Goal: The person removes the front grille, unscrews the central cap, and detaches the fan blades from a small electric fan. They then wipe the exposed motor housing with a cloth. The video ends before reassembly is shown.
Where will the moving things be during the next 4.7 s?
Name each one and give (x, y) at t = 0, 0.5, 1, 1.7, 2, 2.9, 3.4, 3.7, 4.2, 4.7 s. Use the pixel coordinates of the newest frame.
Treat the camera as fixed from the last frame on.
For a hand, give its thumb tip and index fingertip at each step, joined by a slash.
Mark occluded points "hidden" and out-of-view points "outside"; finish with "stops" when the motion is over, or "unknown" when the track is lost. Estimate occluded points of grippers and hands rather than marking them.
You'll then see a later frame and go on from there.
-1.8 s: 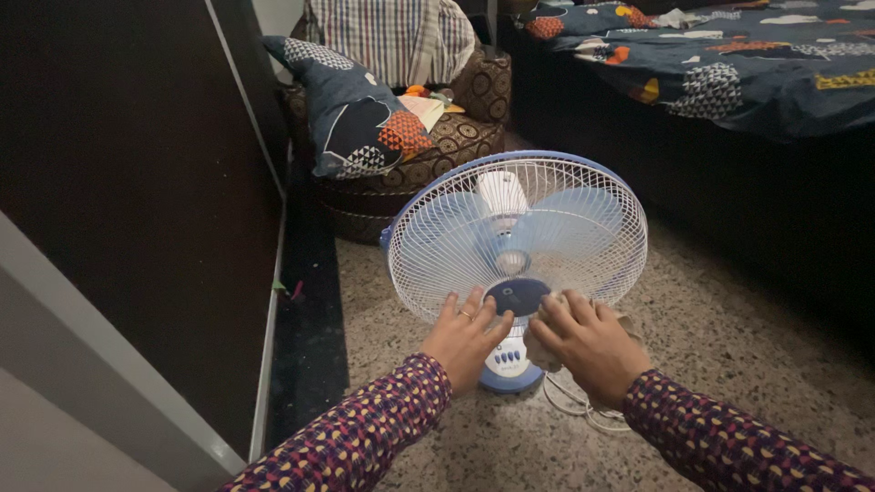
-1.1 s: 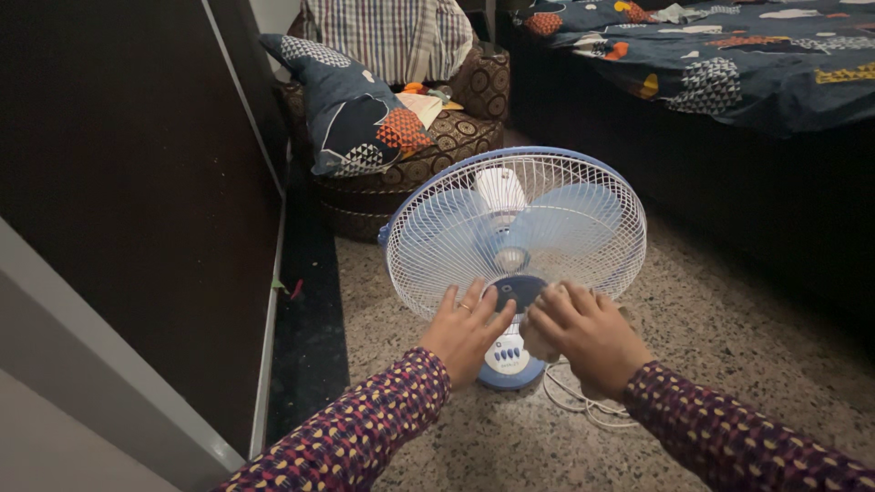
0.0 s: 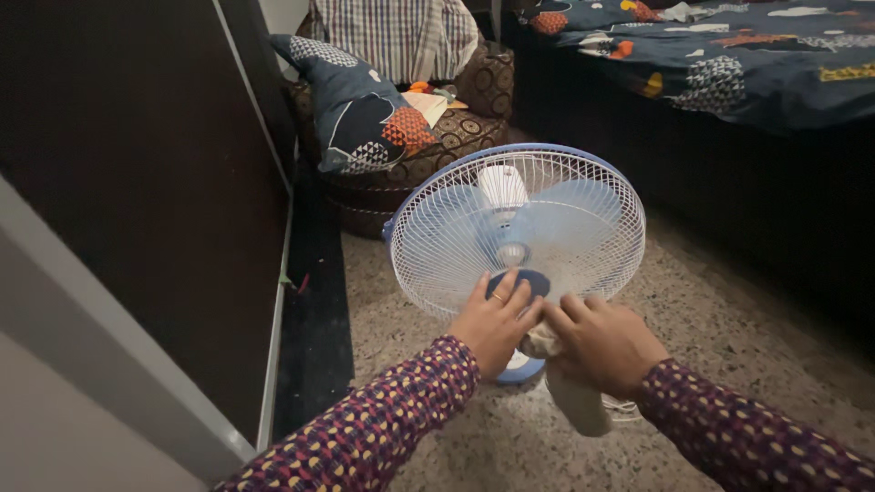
white wire front grille: (518, 246) (518, 246) (518, 246) (534, 252) (536, 253) (555, 265) (555, 264) (559, 269) (551, 257) (553, 258)
beige cloth: (571, 383) (551, 421) hidden hidden hidden hidden hidden hidden hidden hidden
left hand: (519, 331)/(536, 296) (500, 345)/(518, 305) (510, 307)/(511, 245) (514, 263)/(477, 172) (517, 259)/(481, 174) (397, 236)/(396, 225) (393, 234)/(393, 233) (369, 225)/(383, 239) (474, 170)/(471, 166) (465, 162)/(456, 178)
right hand: (560, 370)/(551, 314) (552, 427)/(543, 390) (532, 383)/(529, 343) (607, 273)/(645, 189) (602, 261)/(650, 188) (622, 275)/(640, 247) (629, 278)/(642, 258) (632, 280)/(642, 262) (639, 260)/(664, 227) (620, 252)/(662, 197)

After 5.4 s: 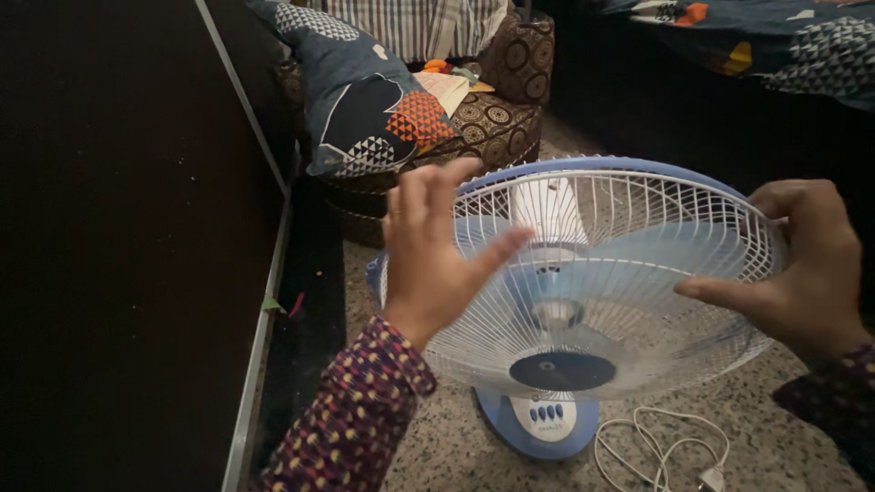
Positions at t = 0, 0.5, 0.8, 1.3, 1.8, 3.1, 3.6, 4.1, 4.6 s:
white wire front grille: (585, 290) (577, 289) (572, 292) (563, 292) (568, 286) (598, 279) (644, 325) (727, 369) outside
left hand: (530, 233)/(470, 164) (610, 319)/(593, 160) (611, 313)/(577, 169) (610, 313)/(569, 171) (601, 299)/(537, 179) (517, 290)/(424, 229) (556, 347)/(467, 282) (644, 392)/(563, 308) outside/(701, 435)
right hand: (681, 282)/(757, 206) (658, 283)/(739, 205) (650, 290)/(723, 213) (665, 302)/(721, 210) (690, 308)/(769, 240) (774, 262)/(782, 258) (823, 301)/(837, 292) outside outside

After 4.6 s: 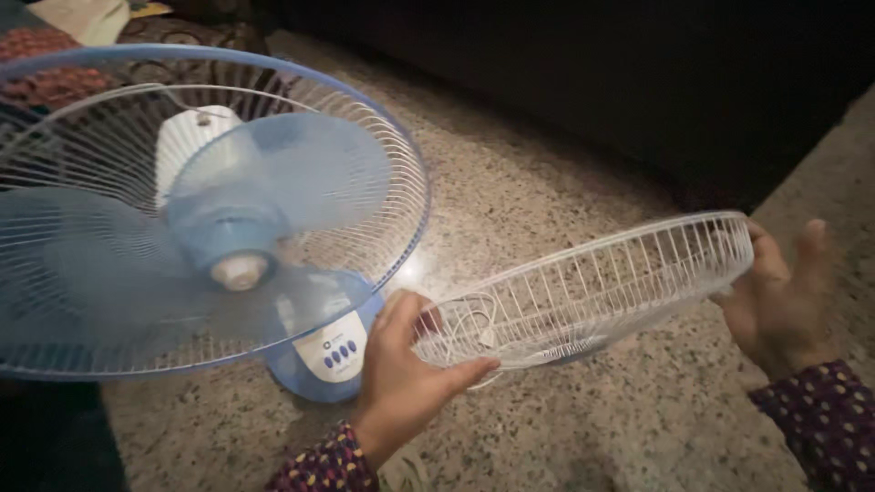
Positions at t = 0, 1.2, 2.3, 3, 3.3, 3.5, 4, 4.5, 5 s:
white wire front grille: (581, 294) (676, 363) (409, 368) stops
beige cloth: (403, 473) (403, 473) (403, 473) (384, 461) (268, 455) (263, 421) (366, 369) (342, 433) (321, 408)
left hand: (493, 363)/(437, 327) (578, 481)/(587, 474) (465, 475)/(470, 459) (352, 437)/(353, 404) (247, 410)/(250, 375) (197, 387)/(201, 360) (217, 355)/(208, 352) (233, 303)/(221, 288) outside
right hand: (812, 220)/(715, 217) (790, 374)/(790, 343) (532, 433)/(514, 386) (355, 465)/(341, 397) (289, 429)/(286, 391) (296, 371)/(292, 334) (369, 340)/(361, 312) (337, 428)/(319, 398) (298, 328)/(317, 320)

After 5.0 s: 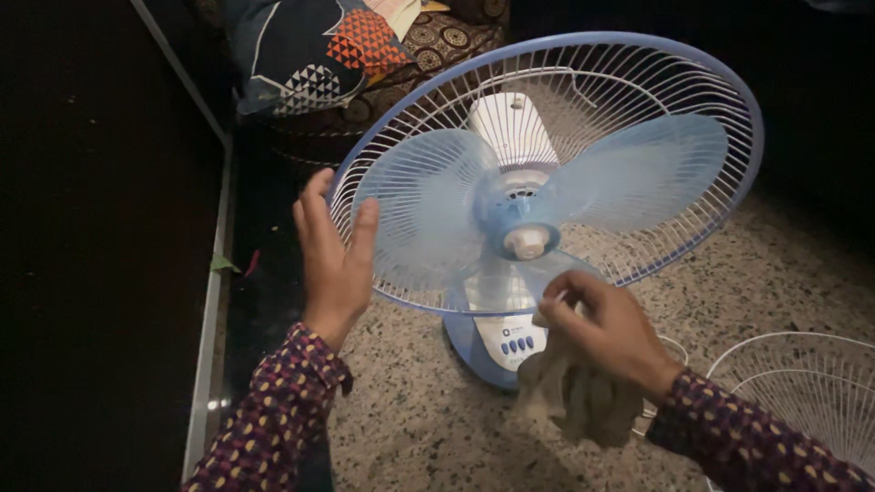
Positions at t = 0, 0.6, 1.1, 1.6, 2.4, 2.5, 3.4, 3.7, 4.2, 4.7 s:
beige cloth: (577, 390) (557, 364) (580, 346) (587, 343) (586, 332) (590, 350) (521, 438) stops
white central screw cap: (526, 242) (566, 240) (561, 237) stops
translucent blue fan blades: (518, 213) (518, 213) (518, 213) (545, 208) stops
blue and white table fan body: (520, 191) (545, 191) stops
left hand: (374, 198)/(328, 164) (420, 236)/(402, 201) (507, 236)/(459, 148) (528, 232)/(475, 194) (509, 201)/(486, 179) (507, 201)/(484, 181) stops
right hand: (545, 310)/(552, 308) (581, 226)/(550, 261) (551, 244)/(566, 257) (549, 245)/(572, 256) (543, 253)/(574, 263) (547, 265)/(562, 286) (562, 236)/(552, 275) (555, 239)/(554, 277) (550, 243)/(551, 260) (543, 248)/(569, 259)

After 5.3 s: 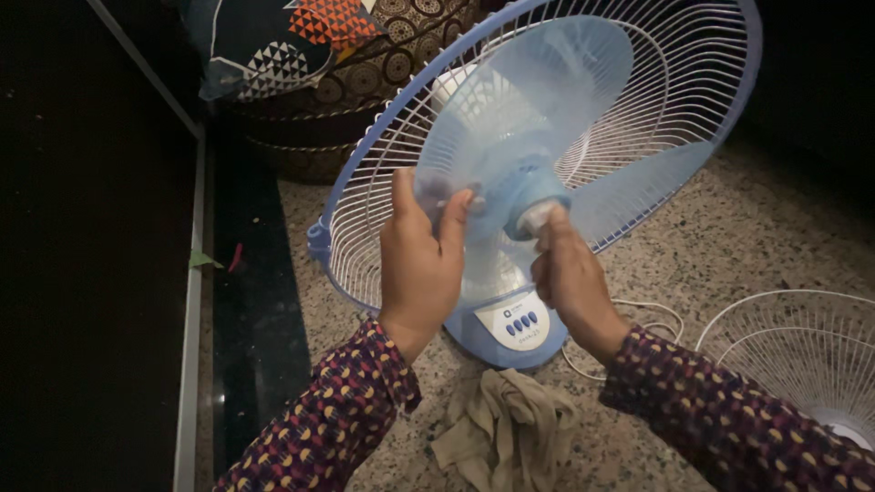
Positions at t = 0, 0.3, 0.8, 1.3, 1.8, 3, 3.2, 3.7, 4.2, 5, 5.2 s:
right hand: (553, 213)/(536, 255) (542, 211)/(537, 255) (525, 236)/(553, 239) (548, 218)/(549, 245) (544, 218)/(554, 242) (529, 249)/(560, 219) (529, 233)/(560, 218) (531, 245)/(562, 218) (547, 232)/(565, 232) (534, 244)/(555, 218) (539, 226)/(555, 227)

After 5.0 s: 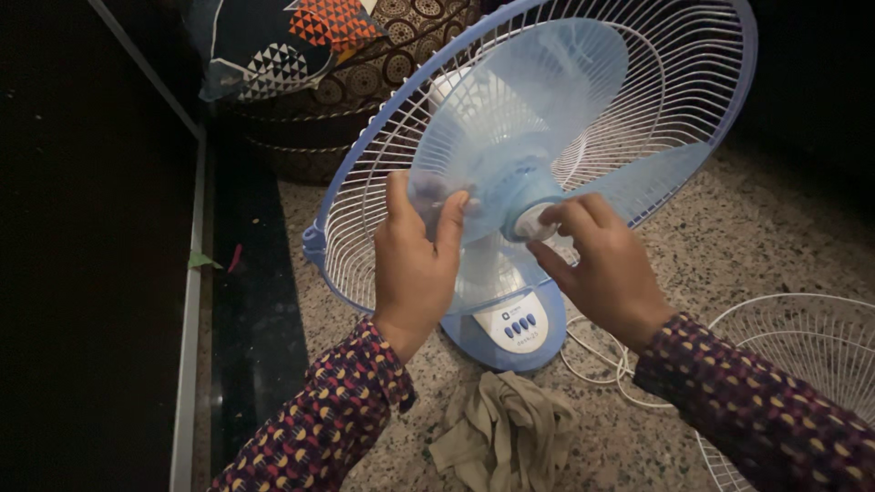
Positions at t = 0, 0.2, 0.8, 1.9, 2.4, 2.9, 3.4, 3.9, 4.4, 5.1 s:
white central screw cap: (537, 221) (534, 222) (532, 226) (537, 225) (537, 327) (537, 327) (526, 394) (577, 403) (737, 416) (832, 486)
left hand: (461, 196)/(439, 188) (459, 196)/(435, 184) (457, 198)/(434, 186) (460, 198)/(440, 188) (463, 200)/(439, 186) (462, 219)/(428, 192) (459, 248)/(399, 202) (547, 418)/(532, 387) (680, 464)/(679, 426) (720, 479)/(716, 443)
right hand: (532, 248)/(553, 221) (537, 230)/(553, 230) (539, 237)/(559, 240) (535, 245)/(554, 224) (544, 250)/(541, 235) (541, 343)/(542, 336) (540, 418)/(512, 388) (577, 406)/(572, 388) (739, 427)/(723, 422) outside

